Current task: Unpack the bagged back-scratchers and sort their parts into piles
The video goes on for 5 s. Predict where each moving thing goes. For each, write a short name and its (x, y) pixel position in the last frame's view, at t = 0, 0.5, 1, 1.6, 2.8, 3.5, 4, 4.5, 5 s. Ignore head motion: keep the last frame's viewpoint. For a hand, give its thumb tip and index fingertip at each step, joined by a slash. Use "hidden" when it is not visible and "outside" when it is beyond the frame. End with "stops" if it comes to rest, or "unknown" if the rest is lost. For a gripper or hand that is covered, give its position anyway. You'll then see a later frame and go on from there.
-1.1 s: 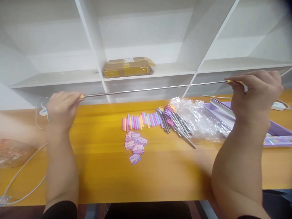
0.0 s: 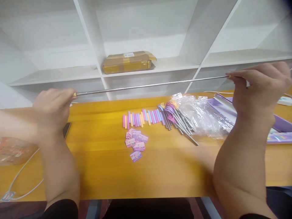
yellow telescopic back-scratcher: (151, 85) (136, 112) (137, 112) (136, 110) (136, 87) (145, 84) (141, 86) (140, 85) (144, 88)
left hand: (71, 94)/(75, 97) (123, 114)/(130, 116) (123, 114)/(129, 114) (124, 114)/(130, 109) (79, 96)/(72, 96) (83, 94)/(77, 93) (79, 92)/(75, 94) (80, 95)/(77, 95) (82, 95)/(79, 96)
right hand: (227, 70)/(227, 75) (148, 110)/(142, 115) (150, 110)/(145, 114) (156, 106)/(153, 109) (207, 77)/(206, 83) (230, 74)/(226, 72) (224, 76)/(222, 77) (229, 73)/(226, 75) (223, 75)/(227, 80)

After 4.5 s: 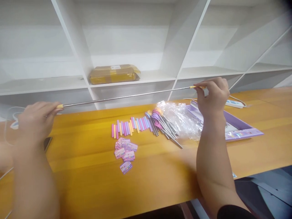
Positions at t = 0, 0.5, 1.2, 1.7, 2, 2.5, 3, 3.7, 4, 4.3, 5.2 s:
yellow telescopic back-scratcher: (126, 97) (131, 99) (130, 99) (134, 99) (133, 101) (127, 118) (127, 121) (124, 118) stops
left hand: (64, 107)/(61, 107) (67, 108)/(64, 108) (62, 106)/(61, 107) (62, 109)/(62, 109) (79, 111)/(81, 111) (112, 125)/(115, 123) (118, 126)/(117, 127) (116, 124)/(112, 127) (116, 125)/(112, 127) (115, 126)/(113, 126) (116, 125)/(115, 119)
right hand: (196, 86)/(194, 88) (193, 88)/(196, 92) (192, 89)/(193, 93) (196, 88)/(198, 93) (182, 91)/(183, 96) (148, 110)/(149, 117) (140, 115)/(143, 118) (150, 110)/(153, 114) (154, 107)/(153, 111) (176, 98)/(181, 102) (199, 105)/(200, 106)

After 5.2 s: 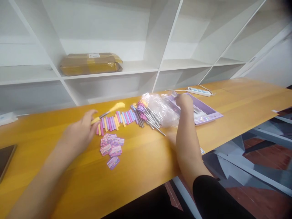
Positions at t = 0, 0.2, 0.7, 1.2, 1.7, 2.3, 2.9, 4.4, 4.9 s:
yellow telescopic back-scratcher: (104, 115) (95, 107) (112, 117) (112, 118) (113, 118) (115, 118) (116, 117) (93, 115) (81, 112)
clear plastic bag: hidden (179, 77) (97, 115) (106, 108) (24, 97) outside outside (38, 109) (38, 107)
left hand: (95, 124)/(95, 116) (90, 121)/(97, 116) (122, 135)/(120, 123) (117, 127)/(113, 132) (75, 112)/(73, 119) (72, 115)/(68, 122) (53, 109)/(61, 114) (91, 115)/(92, 117) (81, 111)/(82, 112)
right hand: (176, 96)/(176, 98) (181, 85)/(175, 85) (106, 129)/(104, 114) (107, 117)/(112, 122) (114, 118)/(114, 124) (114, 121)/(111, 122) (114, 118)/(111, 121) (111, 119)/(116, 125) (115, 119)/(114, 117)

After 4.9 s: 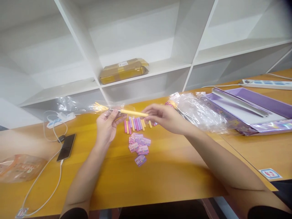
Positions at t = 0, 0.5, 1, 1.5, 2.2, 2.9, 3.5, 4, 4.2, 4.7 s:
yellow telescopic back-scratcher: (118, 111) (115, 115) (111, 111) (120, 110) (123, 108) (120, 108) (123, 107) (130, 105) (130, 106) (132, 107)
clear plastic bag: (94, 107) (112, 113) (111, 111) (118, 107) (117, 103) (114, 101) (118, 99) (124, 96) (125, 98) (129, 101)
left hand: (118, 110)/(117, 111) (135, 119)/(136, 122) (133, 120)/(135, 123) (137, 125)/(137, 130) (143, 132)/(140, 131) (140, 128)/(140, 127) (138, 127)/(140, 129) (141, 129)/(139, 136) (140, 128)/(140, 135) (138, 131)/(140, 137)
right hand: (145, 118)/(143, 116) (143, 125)/(144, 126) (141, 129)/(141, 122) (139, 130)/(140, 131) (138, 127)/(137, 119) (135, 125)/(145, 131) (137, 125)/(144, 133) (137, 126)/(143, 134) (139, 124)/(144, 134) (141, 128)/(145, 136)

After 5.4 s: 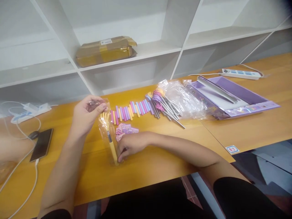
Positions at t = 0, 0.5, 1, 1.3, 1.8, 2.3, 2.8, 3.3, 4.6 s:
yellow telescopic back-scratcher: (110, 138) (115, 149) (114, 152) (116, 155) (117, 151) (117, 151) (115, 149) (109, 147) (102, 157)
clear plastic bag: (108, 133) (114, 142) (114, 147) (116, 150) (117, 146) (116, 146) (115, 143) (108, 139) (101, 148)
pink label card: hidden hidden hidden hidden hidden (131, 134) (134, 118) (102, 109) (99, 125)
left hand: (107, 104)/(103, 102) (117, 114)/(114, 119) (115, 110)/(113, 125) (119, 113)/(119, 128) (115, 110)/(114, 119) (112, 110)/(115, 117) (113, 108)/(115, 113) (101, 108)/(103, 106) (97, 116)/(97, 112)
right hand: (120, 163)/(122, 163) (121, 173)/(122, 173) (120, 159)/(120, 150) (119, 119)/(121, 120) (133, 137)/(136, 133) (133, 142)/(135, 137) (136, 119)/(140, 118) (109, 110)/(111, 109) (111, 122)/(106, 125)

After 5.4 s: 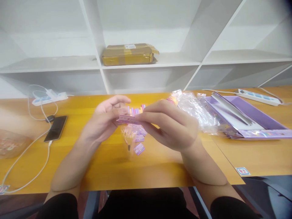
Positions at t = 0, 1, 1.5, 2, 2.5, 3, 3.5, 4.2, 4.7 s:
yellow telescopic back-scratcher: (129, 146) (129, 146) (136, 140) (136, 133) (136, 134) (132, 124) (135, 126) (133, 124) (119, 120)
clear plastic bag: (129, 139) (129, 140) (136, 136) (136, 132) (136, 132) (134, 128) (136, 126) (133, 124) (118, 117)
pink label card: (128, 119) (127, 125) (135, 118) (134, 114) (135, 111) (138, 110) (144, 107) (138, 107) (115, 95)
left hand: (130, 109)/(129, 104) (132, 109)/(132, 106) (138, 132)/(141, 111) (141, 126)/(137, 126) (141, 126)/(141, 123) (138, 127)/(140, 115) unknown
right hand: (143, 121)/(133, 120) (135, 125)/(133, 123) (141, 114)/(132, 109) (141, 112)/(136, 117) (142, 119)/(139, 117) (134, 114)/(142, 106) (134, 110)/(142, 108) (134, 111)/(135, 124) (125, 127)/(130, 122)

